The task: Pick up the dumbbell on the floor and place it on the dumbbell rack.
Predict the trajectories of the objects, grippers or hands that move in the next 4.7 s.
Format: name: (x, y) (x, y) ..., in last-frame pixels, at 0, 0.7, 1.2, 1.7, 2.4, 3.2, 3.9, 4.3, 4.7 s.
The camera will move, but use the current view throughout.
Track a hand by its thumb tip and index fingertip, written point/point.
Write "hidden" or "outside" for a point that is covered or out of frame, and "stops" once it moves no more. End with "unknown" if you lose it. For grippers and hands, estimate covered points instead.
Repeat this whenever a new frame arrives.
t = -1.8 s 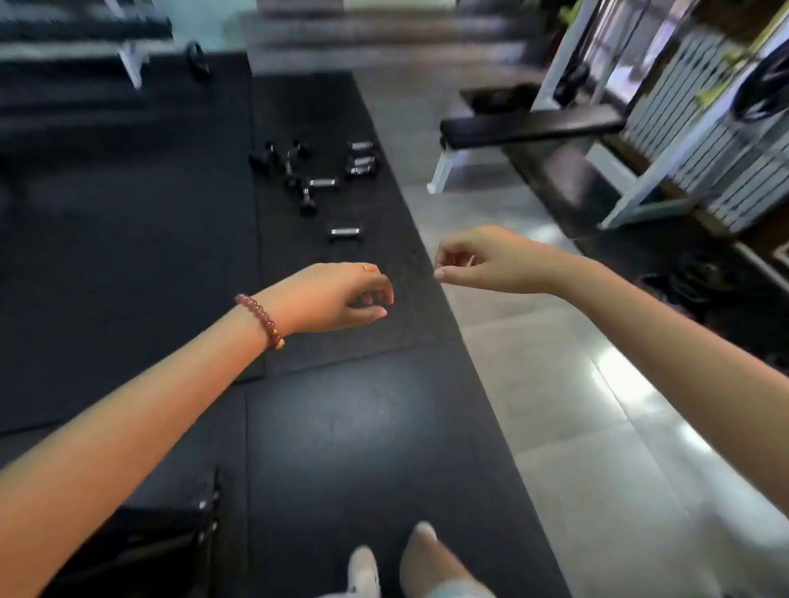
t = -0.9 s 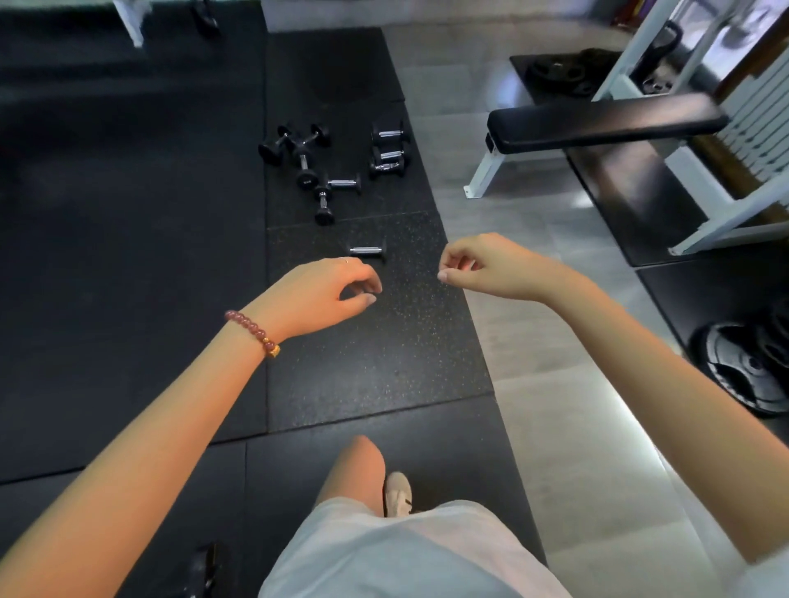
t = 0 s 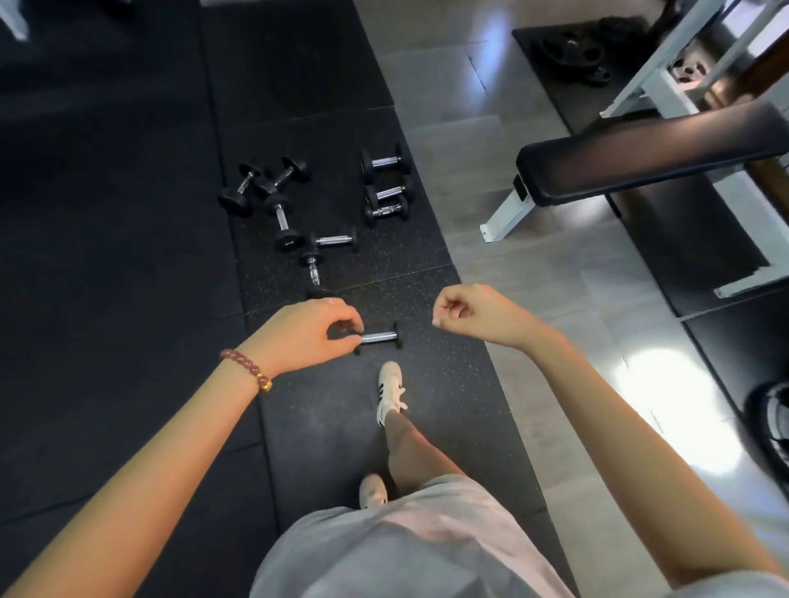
small black dumbbell with thin plates and chrome handle: (377, 338) (377, 338) (375, 335) (372, 332) (340, 196) (43, 122) outside outside outside
left hand: (360, 339)/(364, 333) (354, 311)/(356, 308) (367, 337)/(369, 331) (363, 330)/(361, 331) (307, 212)/(294, 172) outside/(8, 110) outside outside outside
right hand: (435, 323)/(439, 326) (386, 319)/(384, 314) (379, 337)/(378, 335) (375, 332)/(376, 332) (347, 216)/(354, 212) (85, 146)/(93, 144) outside outside outside

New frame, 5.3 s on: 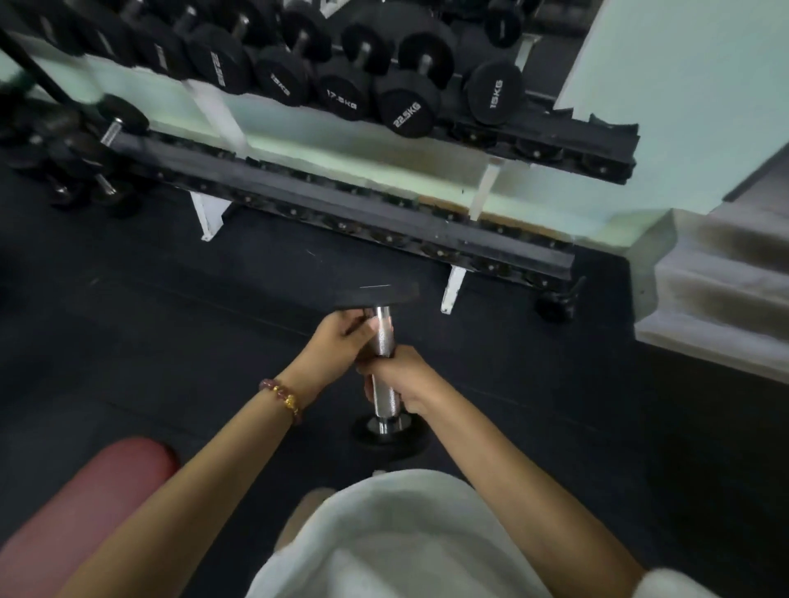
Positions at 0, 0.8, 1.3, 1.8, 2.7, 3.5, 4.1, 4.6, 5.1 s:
small black dumbbell with thin plates and chrome handle: (385, 367) (172, 123) (101, 70) (62, 69) (155, 139) (156, 147) (162, 149) stops
left hand: (371, 313)/(383, 318) (141, 139)/(163, 149) (76, 80)/(66, 71) (30, 73)/(31, 68) (132, 142)/(136, 141) (139, 154)/(139, 152) (145, 157)/(149, 158) (145, 156)/(146, 159) (146, 154)/(152, 165)
right hand: (358, 362)/(360, 362) (142, 112)/(142, 109) (88, 64)/(93, 70) (52, 60)/(51, 60) (149, 133)/(153, 137) (152, 142)/(154, 141) (156, 144)/(160, 146) (154, 143)/(159, 149) (153, 142)/(166, 153)

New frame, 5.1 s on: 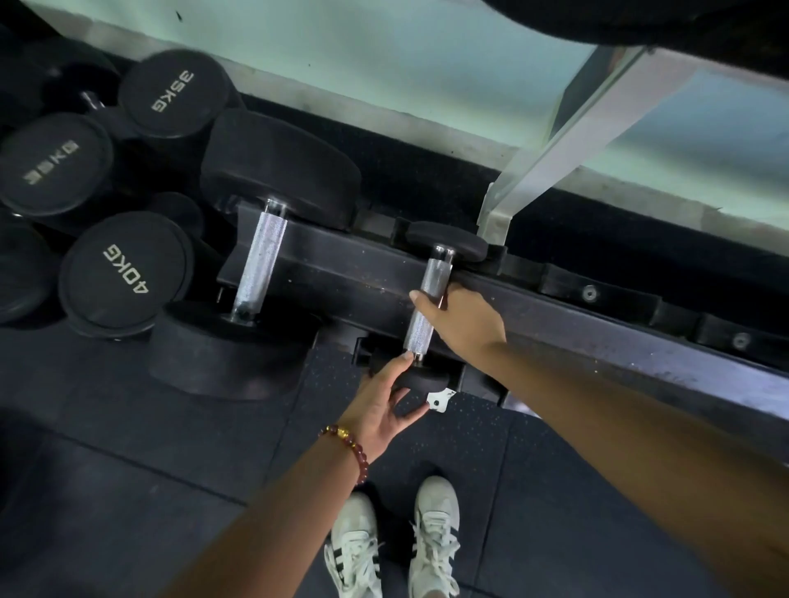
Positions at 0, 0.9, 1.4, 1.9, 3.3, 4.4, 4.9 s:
left hand: (417, 357)/(410, 360) (432, 425)/(446, 396) unknown
right hand: (414, 289)/(440, 308) (553, 376)/(539, 383) unknown

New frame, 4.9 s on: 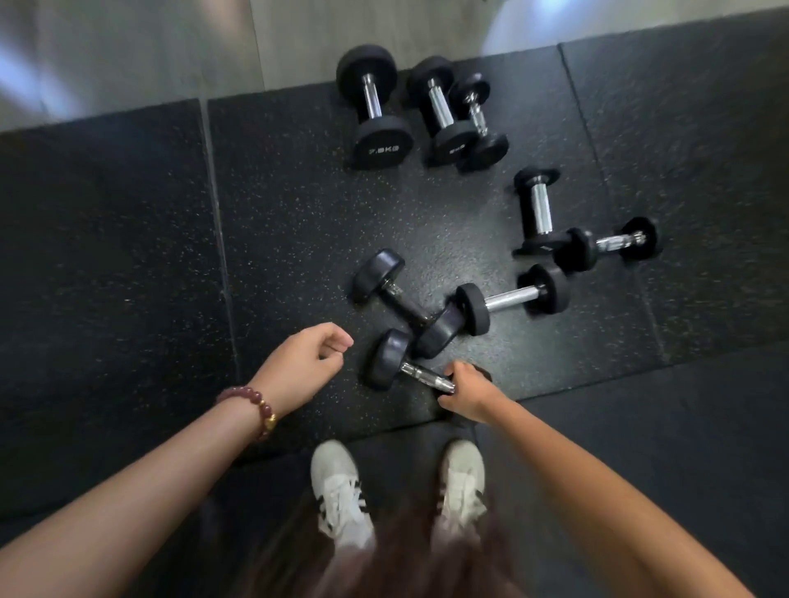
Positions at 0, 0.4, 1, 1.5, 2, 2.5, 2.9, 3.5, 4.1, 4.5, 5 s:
black dumbbell with thick heads and contoured chrome handle: (428, 377) (432, 376) (430, 398) (382, 430) outside hidden hidden hidden hidden hidden hidden
left hand: (341, 357)/(356, 348) (393, 373)/(387, 336) (401, 396)/(372, 368) (328, 427)/(287, 386) unknown
right hand: (438, 400)/(448, 376) (419, 391)/(426, 372) (413, 410)/(420, 406) (354, 447)/(371, 449) outside unknown

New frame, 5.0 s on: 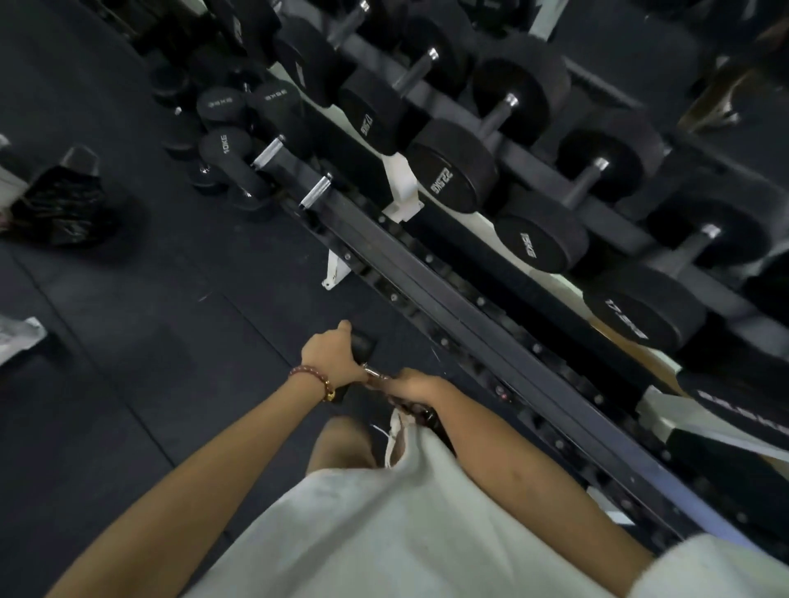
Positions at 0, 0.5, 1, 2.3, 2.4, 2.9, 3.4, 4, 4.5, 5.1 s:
black dumbbell with thick heads and contoured chrome handle: (392, 388) (306, 247) (308, 212) (346, 213) (349, 216) (356, 227) (352, 221) (356, 223) (353, 214) (318, 126)
left hand: (365, 363)/(346, 320) (311, 230)/(327, 192) (323, 196)/(347, 170) (367, 211)/(364, 212) (372, 212)/(369, 217) (378, 222)/(372, 230) (372, 220)/(371, 221) (366, 218)/(367, 219) (335, 227)/(351, 224) (340, 161)/(353, 176)
right hand: (363, 375)/(394, 398) (293, 256)/(303, 266) (302, 234)/(302, 240) (346, 217)/(343, 217) (350, 218)/(347, 217) (354, 226)/(351, 224) (355, 223)/(350, 221) (354, 222)/(354, 225) (355, 229)/(362, 231) (392, 176)/(391, 182)

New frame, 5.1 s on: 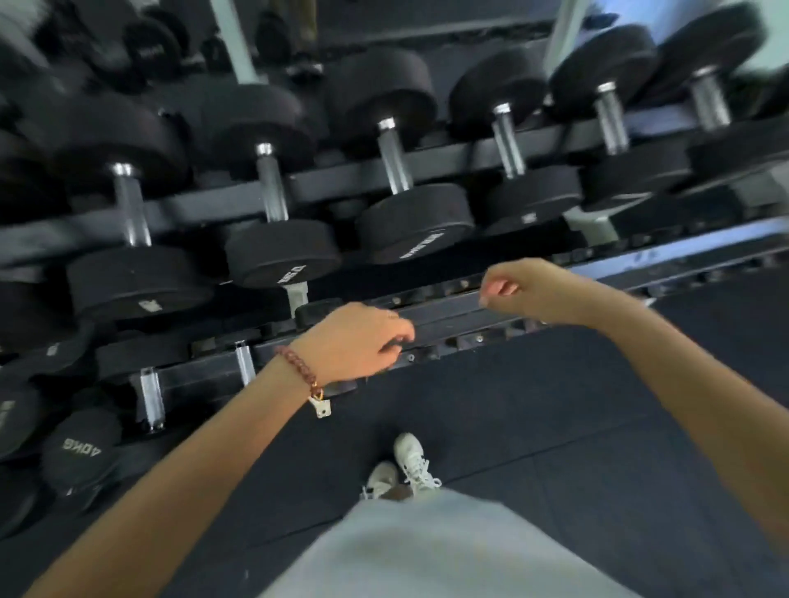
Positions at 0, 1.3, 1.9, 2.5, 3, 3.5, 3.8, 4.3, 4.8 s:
left hand: (399, 344)/(414, 339) outside outside outside outside outside outside outside outside
right hand: (480, 301)/(481, 306) outside outside outside outside outside outside outside outside

